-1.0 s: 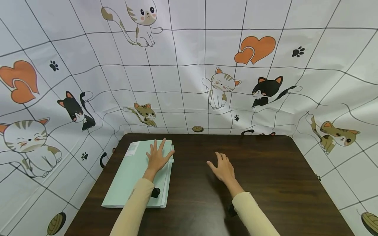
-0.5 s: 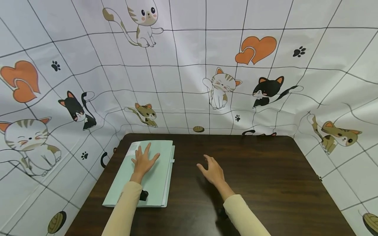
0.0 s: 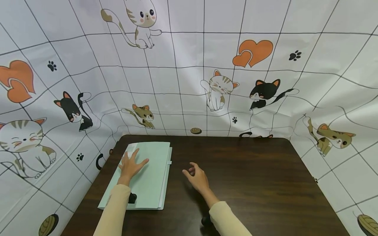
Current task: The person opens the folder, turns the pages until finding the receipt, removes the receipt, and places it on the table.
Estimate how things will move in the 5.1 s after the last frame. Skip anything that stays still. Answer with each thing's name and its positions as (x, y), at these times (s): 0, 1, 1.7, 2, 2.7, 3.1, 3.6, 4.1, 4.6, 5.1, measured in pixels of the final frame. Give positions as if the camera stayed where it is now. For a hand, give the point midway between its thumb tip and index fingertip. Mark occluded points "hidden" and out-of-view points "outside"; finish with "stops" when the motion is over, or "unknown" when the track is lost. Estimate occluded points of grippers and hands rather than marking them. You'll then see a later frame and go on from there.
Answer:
mint green folder: (139, 174) (139, 174) (141, 175) (141, 176) (143, 176) (148, 175) (157, 174) (168, 175) (178, 176) (190, 178)
left hand: (141, 154) (126, 164) (125, 169) (126, 169) (127, 169) (133, 168) (142, 168) (153, 169) (163, 171) (174, 174)
right hand: (185, 165) (172, 167) (159, 178) (160, 180) (160, 181) (167, 180) (176, 176) (187, 174) (203, 172) (215, 173)

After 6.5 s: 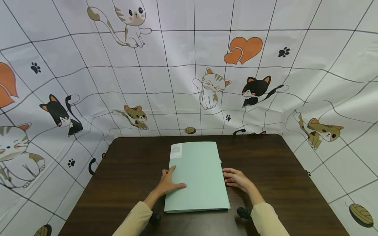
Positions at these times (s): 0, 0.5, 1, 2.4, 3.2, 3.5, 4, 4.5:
left hand: (179, 174) (182, 175) (185, 177) (206, 194) (205, 194) (205, 193) (204, 191) (210, 186)

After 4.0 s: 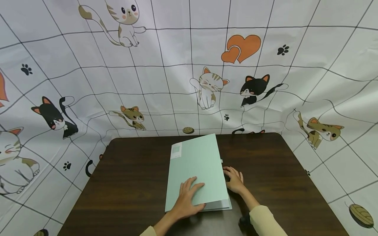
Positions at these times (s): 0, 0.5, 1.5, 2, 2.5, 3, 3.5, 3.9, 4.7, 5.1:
mint green folder: (196, 172) (195, 173) (195, 175) (193, 175) (193, 175) (192, 175) (191, 173) (187, 172) (176, 170) (174, 171)
left hand: (202, 192) (208, 188) (192, 178) (185, 173) (179, 171) (175, 168) (162, 165) (150, 163) (125, 165) (115, 168)

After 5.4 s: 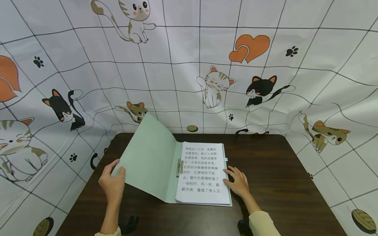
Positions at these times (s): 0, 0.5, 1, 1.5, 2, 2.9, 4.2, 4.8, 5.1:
left hand: (119, 163) (117, 167) (116, 170) (122, 172) (141, 175) (183, 186) stops

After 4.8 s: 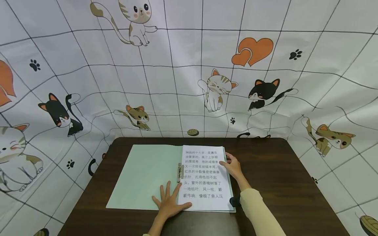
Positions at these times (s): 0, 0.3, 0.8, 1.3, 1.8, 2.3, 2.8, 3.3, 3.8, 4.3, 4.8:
right hand: (220, 156) (219, 155) (218, 155) (218, 155) (217, 156) (218, 155) (219, 156) (219, 156) (218, 160) (216, 162) (216, 164)

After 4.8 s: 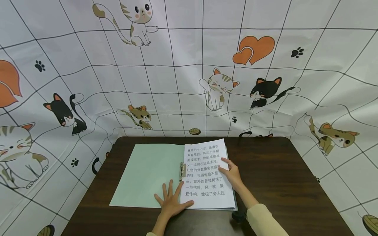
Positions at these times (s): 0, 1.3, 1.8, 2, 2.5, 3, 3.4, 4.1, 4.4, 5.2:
white page with printed Chinese text: (206, 173) (206, 172) (205, 170) (205, 170) (203, 170) (200, 169) (197, 169) (196, 168) (197, 168) (194, 170)
left hand: (186, 190) (186, 190) (182, 183) (186, 177) (201, 166) (206, 160) (206, 160) (197, 161) (195, 163) (193, 167)
right hand: (217, 162) (216, 169) (216, 169) (215, 168) (212, 170) (204, 173) (201, 176) (199, 181) (199, 181) (203, 178)

